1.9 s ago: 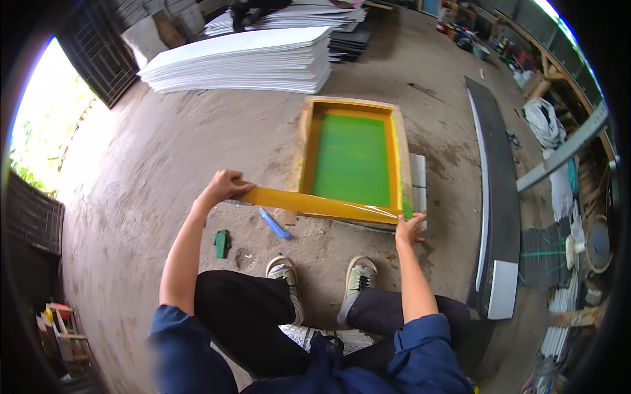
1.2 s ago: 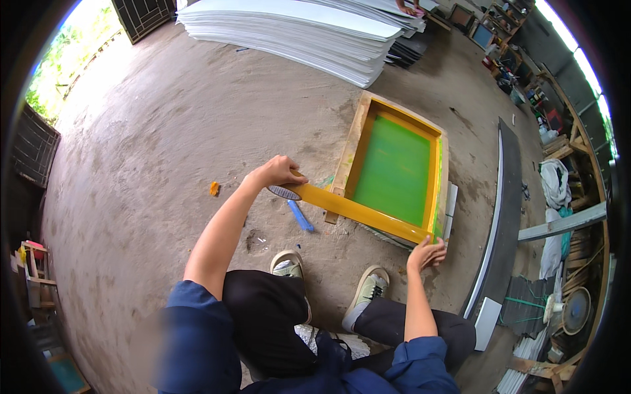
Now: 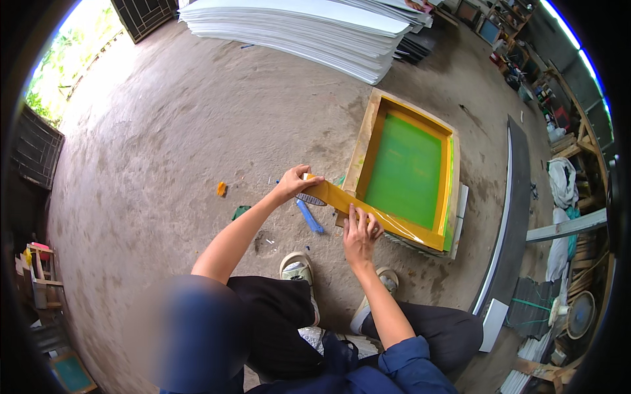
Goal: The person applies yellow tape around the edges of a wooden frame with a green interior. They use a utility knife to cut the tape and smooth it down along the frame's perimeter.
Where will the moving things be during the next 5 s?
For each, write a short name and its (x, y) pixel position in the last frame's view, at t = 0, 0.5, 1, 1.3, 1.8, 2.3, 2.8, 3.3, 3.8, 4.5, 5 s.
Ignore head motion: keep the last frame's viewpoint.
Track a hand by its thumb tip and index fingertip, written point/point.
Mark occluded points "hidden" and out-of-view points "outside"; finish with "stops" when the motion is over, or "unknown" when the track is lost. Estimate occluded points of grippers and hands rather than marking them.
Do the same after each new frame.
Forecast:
roll of yellow tape: (312, 192) (308, 195) (304, 196) (304, 194) (301, 196) (305, 196) (303, 196) (305, 195) (305, 193) (301, 193) (271, 190)
blue utility knife: (311, 219) (311, 219) (311, 219) (311, 219) (309, 221) (348, 264) (347, 231) (347, 229) (345, 235) (428, 238) (446, 236)
left hand: (323, 178)/(305, 182) (320, 182)/(302, 186) (319, 185)/(303, 187) (322, 188)/(301, 188) (320, 192)/(300, 191) (325, 187)/(309, 187) (324, 190)/(308, 188) (326, 190)/(310, 187) (326, 188)/(310, 184) (321, 187)/(306, 184) (292, 179)/(279, 182)
right hand: (347, 223)/(354, 207) (343, 224)/(353, 206) (340, 223)/(349, 205) (316, 242)/(315, 233) (318, 236)/(318, 221) (340, 265)/(342, 263) (342, 225)/(343, 234) (343, 224)/(343, 234) (341, 230)/(342, 240) (419, 228)/(420, 237) (431, 235)/(443, 233)

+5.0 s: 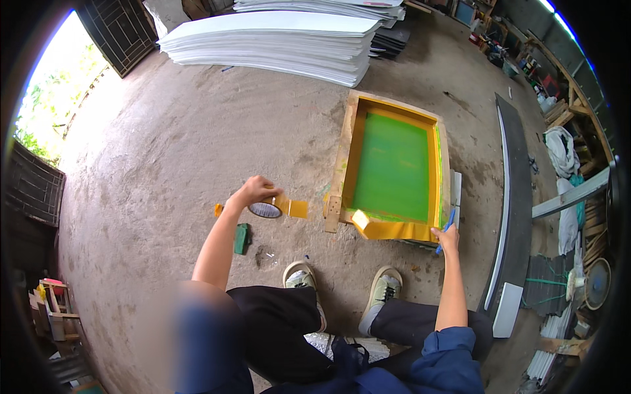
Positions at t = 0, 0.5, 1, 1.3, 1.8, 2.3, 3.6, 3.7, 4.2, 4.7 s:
roll of yellow tape: (265, 205) (260, 200) (273, 218) stops
blue utility knife: (448, 227) (307, 206) (289, 209) (300, 225) stops
cut strip of yellow tape: (394, 230) (389, 231) (389, 231) (389, 231) (396, 230) (390, 229) (402, 224) (408, 212) (445, 179) (443, 187)
left hand: (283, 191)/(272, 196) (270, 214)/(263, 204) (286, 222)/(277, 216) (308, 196)/(303, 191) (339, 222)/(343, 212) (335, 221)/(334, 215) (371, 213)/(366, 206) (373, 206)/(365, 197) (361, 165)/(353, 157) (362, 180)/(353, 165)
right hand: (432, 228)/(445, 224) (302, 208)/(309, 211) (288, 221)/(293, 205) (385, 165)/(383, 159) (453, 234)/(452, 227) (437, 232)/(436, 224) (441, 221)/(442, 217) (452, 213)/(452, 209) (505, 200)/(508, 191) (512, 201)/(513, 197)

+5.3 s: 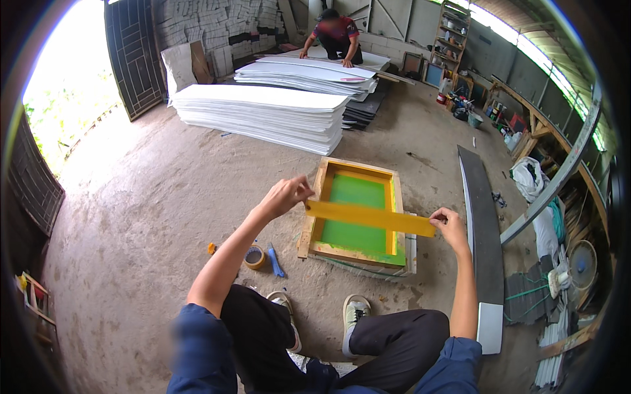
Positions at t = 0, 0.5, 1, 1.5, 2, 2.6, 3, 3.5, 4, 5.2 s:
cut strip of yellow tape: (371, 218) (377, 209) (371, 208) (359, 241) (353, 265) stops
left hand: (315, 196)/(309, 191) (314, 194)/(310, 190) (311, 194)/(307, 193) (312, 225)/(308, 223) (312, 248)/(308, 246) (312, 247)/(311, 243) (311, 245)/(310, 242) (310, 247)/(310, 243) (309, 245)/(311, 244) (310, 252)/(312, 243)
right hand: (431, 222)/(433, 219) (437, 213)/(440, 208) (433, 211)/(435, 208) (410, 242)/(411, 241) (400, 265)/(403, 263) (399, 263)/(402, 262) (400, 257)/(399, 256) (398, 258)/(396, 256) (396, 259)/(395, 258) (395, 261)/(392, 249)

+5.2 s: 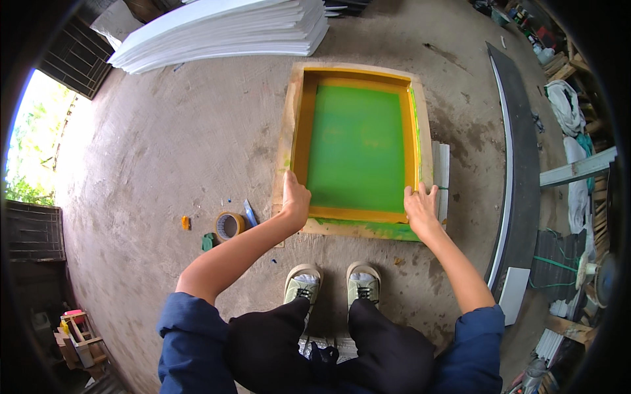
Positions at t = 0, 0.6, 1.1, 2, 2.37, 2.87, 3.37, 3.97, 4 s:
left hand: (292, 212)/(294, 196) (272, 190)/(274, 191) (340, 224)/(367, 221) (390, 229)/(410, 226) (395, 220)/(413, 200) (353, 189)/(363, 167) (282, 191)/(277, 174) stops
right hand: (415, 213)/(411, 195) (408, 207)/(407, 193) (420, 202)/(433, 185) (420, 203)/(433, 185) (420, 200)/(432, 184) (404, 209)/(417, 191) (351, 218)/(363, 185) (326, 218)/(338, 189) (319, 214)/(330, 187)

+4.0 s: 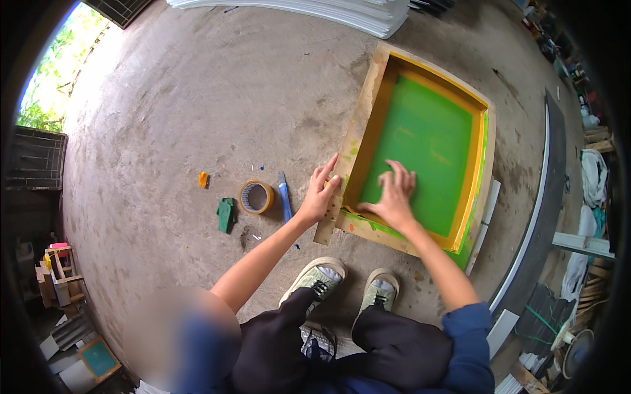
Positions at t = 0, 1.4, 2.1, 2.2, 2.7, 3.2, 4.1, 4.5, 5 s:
left hand: (338, 178)/(335, 156) (332, 171)/(331, 150) (332, 174)/(332, 153) (336, 174)/(336, 154) (330, 174)/(331, 154) (349, 176)/(373, 163) (432, 241)/(437, 250) (414, 241)/(436, 236) (251, 179)/(258, 165)
right hand: (365, 208)/(385, 184) (347, 201)/(346, 196) (387, 206)/(393, 214) (375, 217)/(382, 221) (375, 217)/(378, 223) (448, 239)/(452, 234) (460, 240)/(472, 222) (459, 234)/(472, 217) (429, 186)/(433, 169)

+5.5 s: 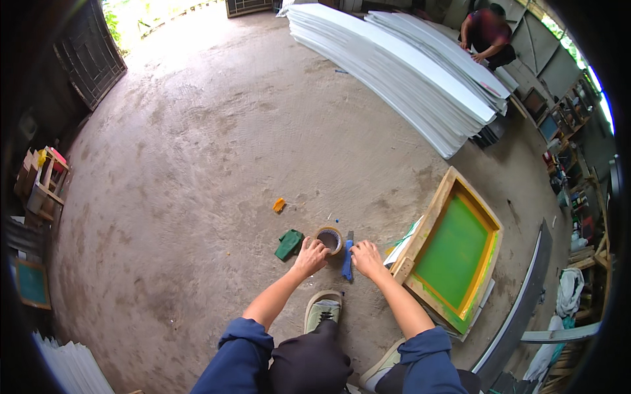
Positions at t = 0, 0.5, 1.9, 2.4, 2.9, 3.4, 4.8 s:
roll of yellow tape: (328, 240) (386, 236) (508, 288) (490, 297) (454, 270) (405, 243) (374, 241)
left hand: (324, 259)/(328, 250) (370, 224)/(373, 229) (493, 306)/(514, 288) (486, 319)/(501, 289) (455, 298)/(459, 270) (427, 247)/(404, 234) (391, 248)/(379, 233)
right hand: (354, 258)/(352, 248) (395, 263)/(413, 225) (501, 313)/(513, 299) (499, 301)/(500, 301) (503, 314)/(502, 312) (492, 307)/(491, 307) (452, 319)/(464, 322)

